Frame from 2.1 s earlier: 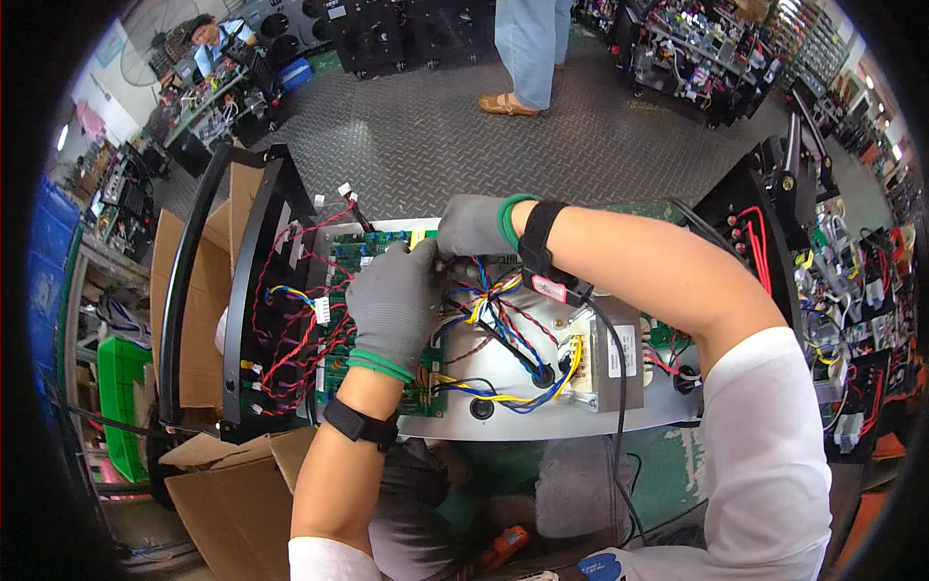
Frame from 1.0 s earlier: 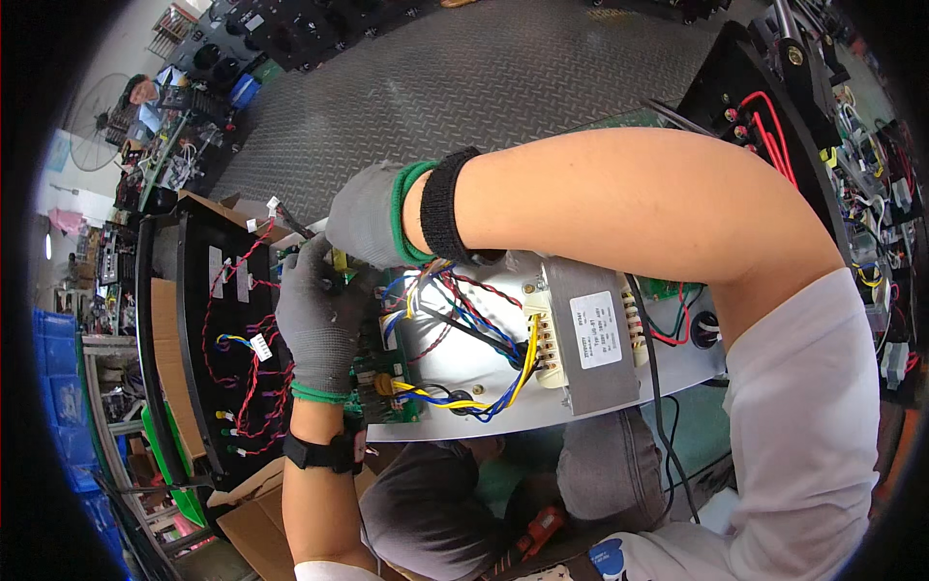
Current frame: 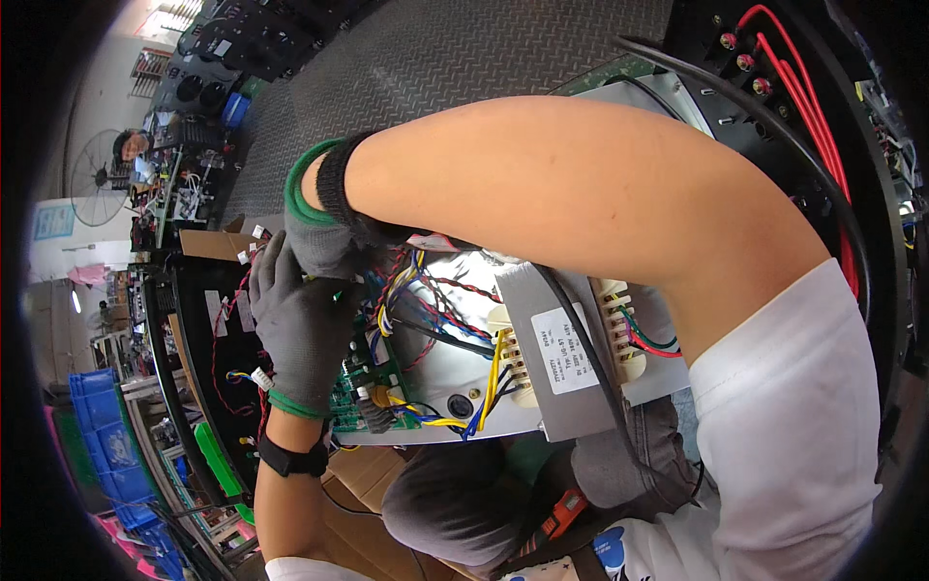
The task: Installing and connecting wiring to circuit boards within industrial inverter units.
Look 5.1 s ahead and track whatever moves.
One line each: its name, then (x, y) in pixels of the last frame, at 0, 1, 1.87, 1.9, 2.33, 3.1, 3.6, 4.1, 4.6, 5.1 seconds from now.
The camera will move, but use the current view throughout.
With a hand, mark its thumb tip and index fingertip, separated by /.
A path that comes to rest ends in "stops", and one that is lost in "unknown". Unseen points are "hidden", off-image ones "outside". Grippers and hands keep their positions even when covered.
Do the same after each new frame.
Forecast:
blue and red twisted wire harness: (377, 273) (366, 269) (370, 269) (371, 268) (376, 261) (372, 253) stops
thin red twisted wire with white plug: hidden hidden hidden hidden hidden hidden hidden hidden (368, 217) (317, 208)
left hand: (346, 288)/(334, 270) (338, 275)/(326, 275) (343, 286)/(329, 284) (342, 285)/(329, 282) (342, 281)/(332, 273) (348, 290)/(339, 277) (351, 275)/(335, 223) (417, 367)/(387, 307) (474, 424)/(460, 395) (346, 380)/(348, 333)
right hand: (361, 263)/(352, 248) (359, 255)/(345, 247) (343, 258)/(331, 245) (343, 258)/(331, 244) (346, 255)/(339, 238) (330, 218)/(344, 199) (342, 198)/(347, 181) (401, 243)/(396, 215) (375, 227)/(394, 195) (268, 174)/(275, 162)

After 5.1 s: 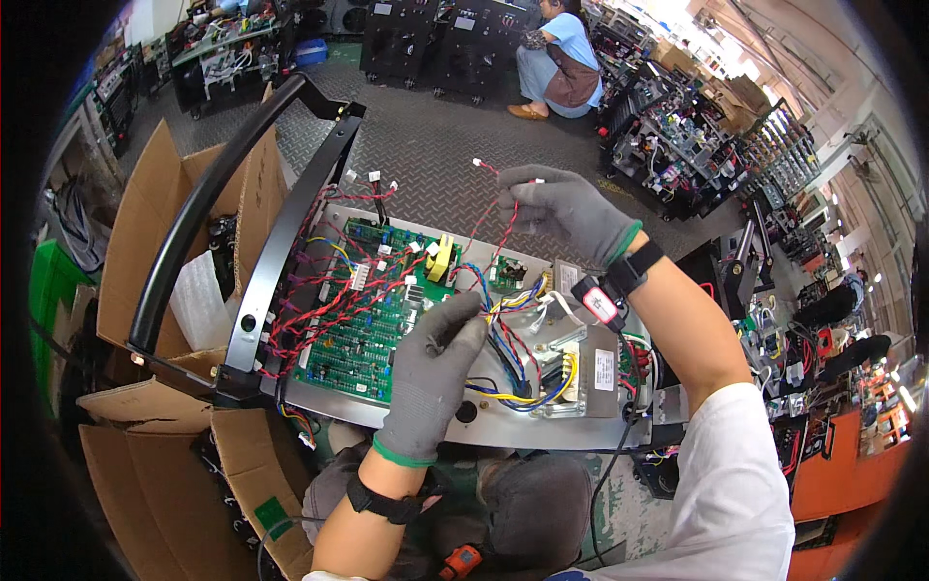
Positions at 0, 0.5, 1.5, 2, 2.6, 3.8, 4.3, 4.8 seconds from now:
thin red twisted wire with white plug: (508, 227) (492, 263) (476, 285) (498, 283) (515, 296) (508, 281) hidden hidden
thin red twisted wire with white plug: (489, 203) (488, 216) (433, 301) (420, 314) (418, 323) (422, 322) (437, 297) (478, 297)
left hand: (485, 329)/(485, 304) (495, 294)/(499, 283) (473, 278)/(481, 290) (464, 300)/(478, 301) (473, 314)/(481, 309) (473, 317)/(483, 310) (493, 334)/(493, 329) (468, 302)/(468, 289)
right hand: (521, 187)/(504, 179) (503, 255)/(483, 240) (494, 289)/(488, 276) (511, 264)/(510, 257) (513, 272)/(509, 268) (509, 256)/(508, 243) (434, 308)/(426, 289) (491, 307)/(494, 301)

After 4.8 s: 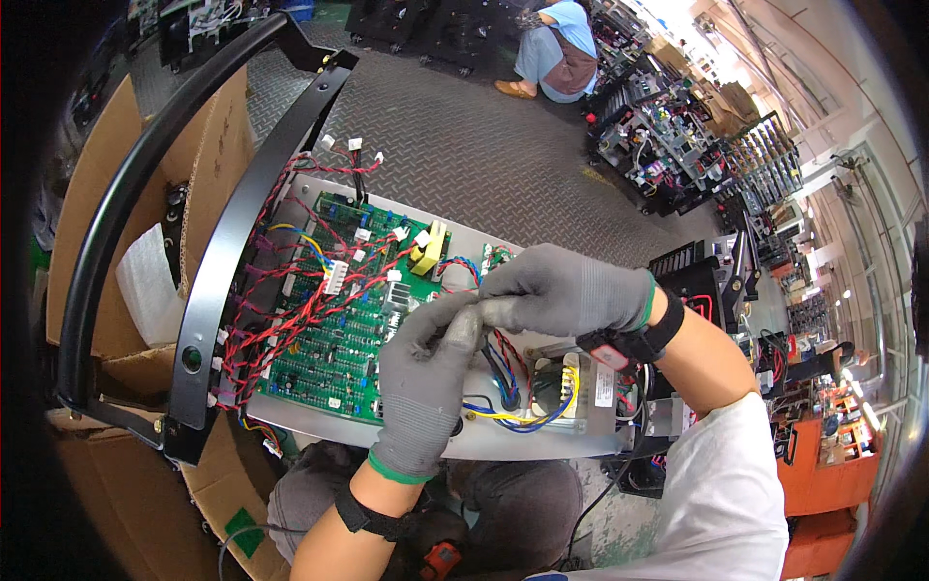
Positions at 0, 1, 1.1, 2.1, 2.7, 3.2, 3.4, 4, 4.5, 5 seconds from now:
thin red twisted wire with white plug: (476, 302) (503, 276) (502, 284) (508, 294) (503, 293) (499, 289) (498, 283) (504, 263) stops
white sleeved cable with connector: (566, 311) (566, 311) (566, 311) (566, 311) (566, 311) (566, 311) (566, 311) (566, 311) (553, 303) (581, 262)
left hand: (468, 310)/(463, 291) (420, 295)/(417, 280) (427, 300)/(425, 285) (444, 317)/(441, 302) (411, 348)/(418, 334) (402, 357)/(408, 340) (408, 363)/(411, 349) (492, 435)/(489, 399) (501, 438)/(487, 398) (502, 385)/(493, 358)
right hand: (490, 314)/(491, 304) (503, 251)/(503, 246) (498, 259)/(499, 253) (499, 273)/(498, 265) (501, 272)/(506, 266) (493, 277)/(500, 260) (496, 270)/(500, 254) (514, 217)/(521, 215) (559, 315)/(562, 289) (593, 265)/(571, 265)

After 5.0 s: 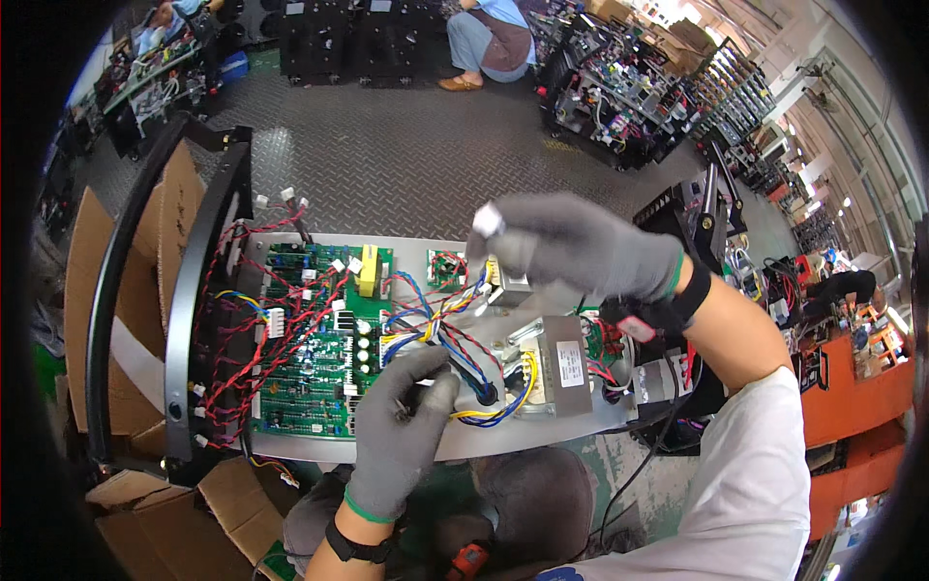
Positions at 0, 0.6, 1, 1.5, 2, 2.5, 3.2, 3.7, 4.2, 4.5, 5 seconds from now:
red and black twisted wire with white plug: (478, 346) (464, 342) (462, 334) (461, 348) (460, 349) (452, 342) (452, 330) (466, 319) stops
white sleeved cable with connector: (478, 253) hidden hidden hidden hidden hidden (511, 249) stops
left hand: (451, 385)/(444, 361) (459, 369)/(457, 353) (448, 354)/(444, 335) (403, 358)/(399, 346) (403, 365)/(398, 351) (414, 355)/(405, 338) (436, 262)/(427, 240) (447, 243)/(444, 239) (441, 239)/(442, 248) (441, 243)/(436, 249) (440, 240)/(439, 236)
right hand: (503, 250)/(490, 254) (491, 371)/(470, 348) (497, 251)/(481, 235) (478, 240)/(473, 242) (476, 245)/(471, 244) (469, 249)/(461, 246) (478, 241)/(462, 231) (477, 224)/(460, 214) (473, 222)/(457, 209) (472, 220)/(457, 207) (462, 211)/(449, 197)

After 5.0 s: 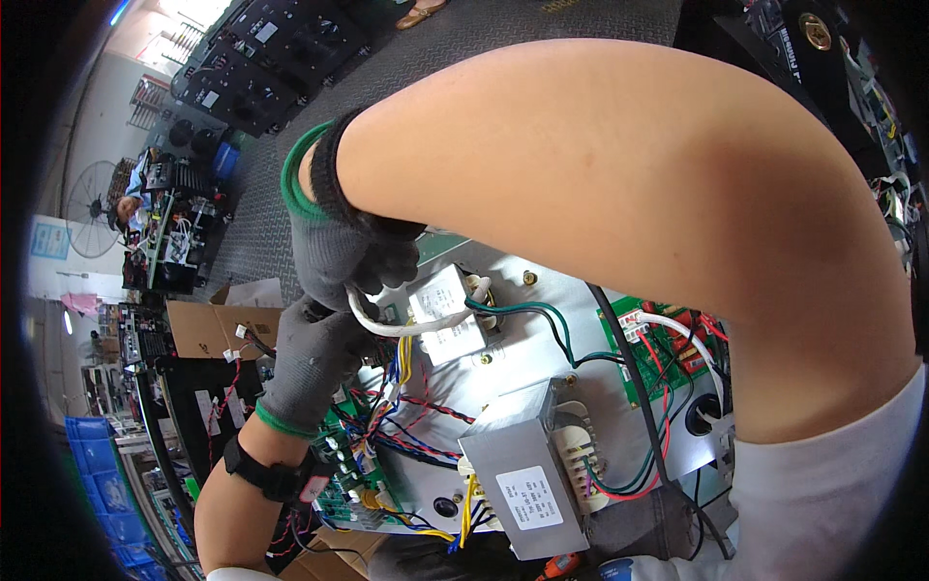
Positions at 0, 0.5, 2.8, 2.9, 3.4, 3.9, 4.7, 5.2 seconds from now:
red and black twisted wire with white plug: (433, 405) (434, 405) (441, 426) stops
red, yellow and black wire bundle with white plug: (363, 523) (363, 523) (363, 523) (363, 523) (363, 523) (363, 523) (343, 510) (379, 530)
left hand: (363, 306)/(369, 292) (362, 304)/(372, 305) (373, 569)/(348, 536) (414, 547)/(377, 514) (463, 530)/(453, 509) (534, 567)/(533, 552) (352, 504)/(347, 483) (349, 512)/(360, 504)
right hand: (347, 271)/(348, 238) (345, 258)/(352, 224) (389, 268)/(380, 254) (410, 307)/(393, 284) (367, 325)/(364, 314) (436, 524)/(427, 488) (470, 472)/(428, 451) (500, 524)/(474, 511)

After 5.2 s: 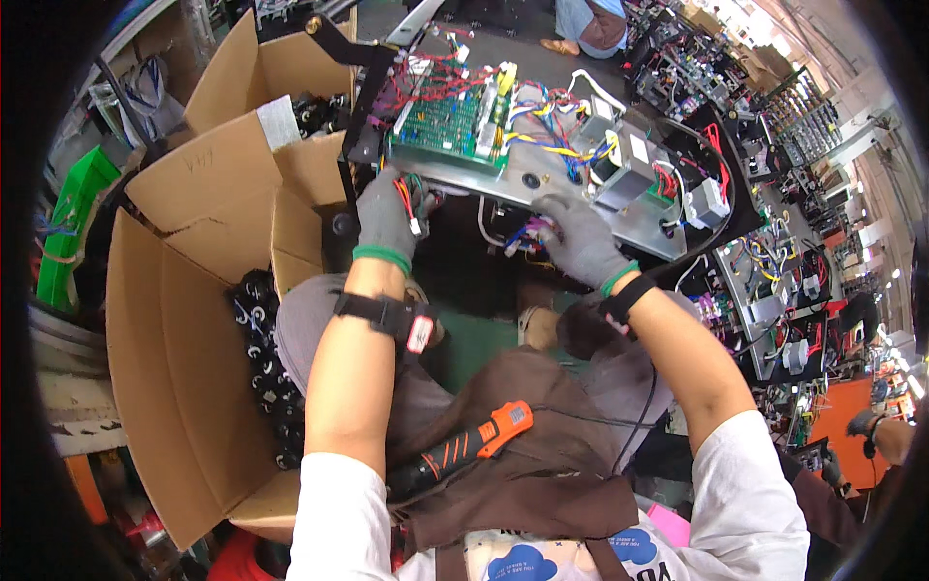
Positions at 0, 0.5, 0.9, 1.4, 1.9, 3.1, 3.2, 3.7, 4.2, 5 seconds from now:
thick black cable: hidden hidden hidden hidden (730, 163) (698, 152) (696, 156) (699, 63) (670, 80) (617, 90)
left hand: (396, 164)/(410, 168) (417, 177)/(430, 184) (390, 197)/(396, 191) (428, 177)/(439, 181) (489, 197)/(495, 210) (565, 166)/(571, 180) (562, 167)/(568, 183) (576, 170)/(584, 190) (545, 165)/(544, 178) (542, 168)/(555, 184)
right hand: (547, 227)/(541, 202) (525, 200)/(524, 189) (498, 203)/(496, 200) (497, 212)/(496, 208) (666, 206)/(667, 189) (650, 157)/(659, 156) (652, 152)/(656, 155) outside (538, 123)/(527, 123) (530, 138)/(520, 135)

